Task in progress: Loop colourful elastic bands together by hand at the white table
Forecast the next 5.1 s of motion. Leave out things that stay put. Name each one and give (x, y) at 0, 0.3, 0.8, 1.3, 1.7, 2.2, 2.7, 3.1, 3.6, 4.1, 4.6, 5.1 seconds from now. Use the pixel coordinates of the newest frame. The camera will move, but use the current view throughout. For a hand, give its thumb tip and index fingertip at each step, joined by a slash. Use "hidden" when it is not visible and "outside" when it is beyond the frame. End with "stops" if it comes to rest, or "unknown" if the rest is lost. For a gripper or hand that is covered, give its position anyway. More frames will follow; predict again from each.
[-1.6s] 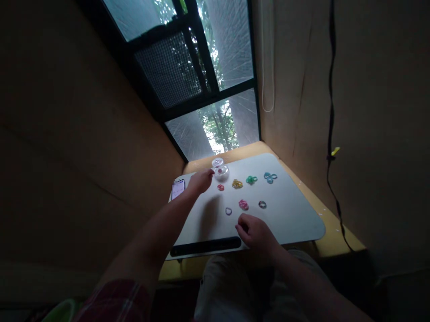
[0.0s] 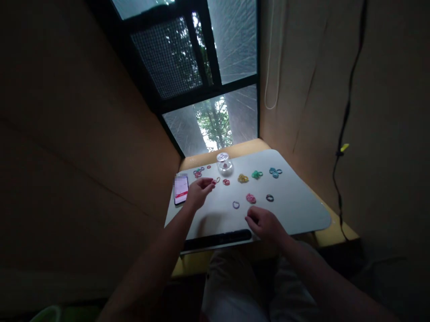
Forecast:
pink elastic band: (217, 181) (237, 207) (238, 213) (242, 215) (246, 217) (247, 215) (247, 213) (247, 215) (247, 214) (247, 213) (246, 215) (247, 217)
left hand: (216, 184)/(214, 181) (239, 205)/(235, 205) (240, 210)/(235, 210) (244, 213)/(239, 213) (247, 217)/(244, 217) (247, 217)/(246, 216) (245, 215)/(244, 214) (244, 215)/(247, 214) (247, 216)/(250, 216) (244, 213)/(246, 216) (246, 215)/(245, 216) (245, 217)/(244, 219)

